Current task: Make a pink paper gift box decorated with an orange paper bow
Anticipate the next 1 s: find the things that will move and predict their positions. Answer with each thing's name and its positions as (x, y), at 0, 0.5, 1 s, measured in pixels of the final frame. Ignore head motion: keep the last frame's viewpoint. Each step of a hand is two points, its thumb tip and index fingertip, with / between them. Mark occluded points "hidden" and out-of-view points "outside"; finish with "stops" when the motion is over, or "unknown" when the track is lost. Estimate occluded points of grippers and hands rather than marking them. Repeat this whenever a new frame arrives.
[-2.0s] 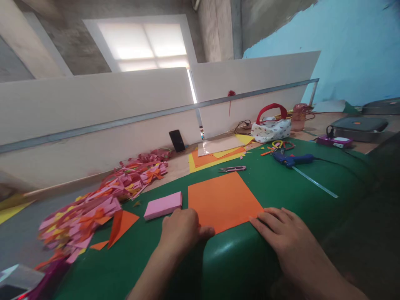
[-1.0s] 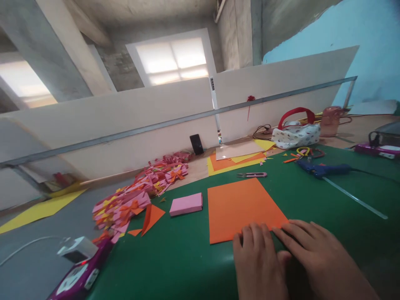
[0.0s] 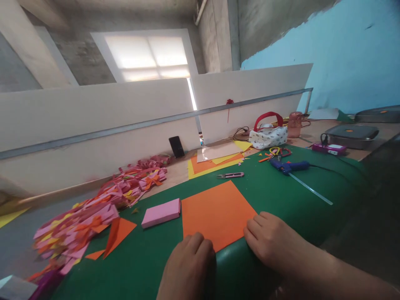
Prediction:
left hand: (203, 256)/(210, 262) (205, 246)/(209, 255) (205, 237)/(205, 247)
right hand: (254, 234)/(255, 244) (257, 227)/(255, 234) (249, 217)/(251, 220)

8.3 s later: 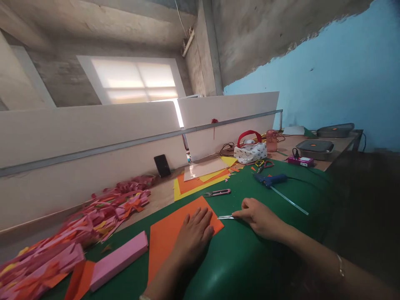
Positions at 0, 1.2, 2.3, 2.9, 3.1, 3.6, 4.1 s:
orange paper sheet: (181, 236) (180, 236) (179, 235) (181, 234) (182, 233) (187, 230) (187, 230)
silver craft knife: (234, 217) (233, 224) (225, 233) (217, 241) (214, 242) (216, 242) (210, 249)
left hand: (212, 226)/(212, 213) (216, 228)/(214, 214) (216, 229)/(213, 214) (207, 223)/(209, 211) (196, 237)/(203, 239) (193, 259)/(198, 254) (192, 259)/(199, 252)
right hand: (241, 216)/(232, 219) (241, 222)/(232, 228) (236, 232)/(224, 238) (227, 242)/(216, 248) (226, 241)/(215, 247) (228, 243)/(216, 251) (222, 251)/(209, 259)

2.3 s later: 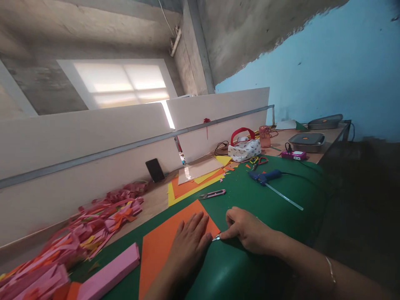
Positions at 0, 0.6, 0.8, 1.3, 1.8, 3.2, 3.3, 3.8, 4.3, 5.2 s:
orange paper sheet: (175, 242) (177, 241) (178, 240) (182, 237) (182, 237) (187, 239) (186, 240) (189, 234) stops
silver craft knife: (220, 238) (212, 247) (209, 249) (211, 249) (204, 257) (197, 267) (196, 267) (196, 266) (196, 267) (175, 289)
left hand: (210, 234)/(208, 218) (201, 229)/(203, 215) (189, 246)/(197, 247) (186, 271)/(193, 264) (186, 271)/(194, 260) outside/(174, 272) outside/(175, 272) outside/(176, 279) stops
right hand: (232, 235)/(219, 243) (223, 247)/(212, 254) (221, 247)/(211, 254) (223, 248)/(211, 258) (218, 258)/(204, 268) unknown

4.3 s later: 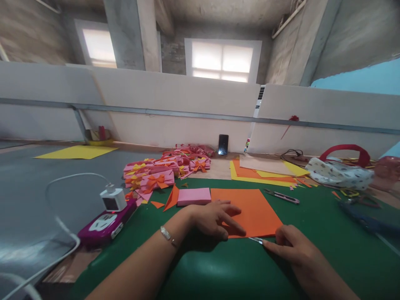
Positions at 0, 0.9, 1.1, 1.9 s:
silver craft knife: (262, 242) (244, 242) stops
left hand: (229, 241)/(244, 234) (230, 241)/(244, 234) (229, 242)/(244, 235) (218, 240)/(232, 234)
right hand: (271, 241)/(280, 255) (251, 241)/(265, 253) (249, 239)/(261, 251) (247, 238)/(264, 251)

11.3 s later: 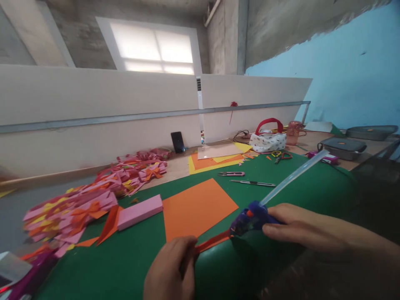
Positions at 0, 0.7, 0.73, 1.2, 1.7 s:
narrow orange paper strip: (211, 242) (193, 254) (193, 254) (199, 251) (207, 243)
blue hot glue gun: (252, 217) (212, 233) (211, 233) (217, 229) hidden
left hand: (193, 247)/(198, 247) (190, 244)/(195, 238) stops
right hand: (264, 230)/(273, 241) (223, 247)/(229, 249) (222, 248)/(228, 249) (226, 241)/(232, 246) unknown

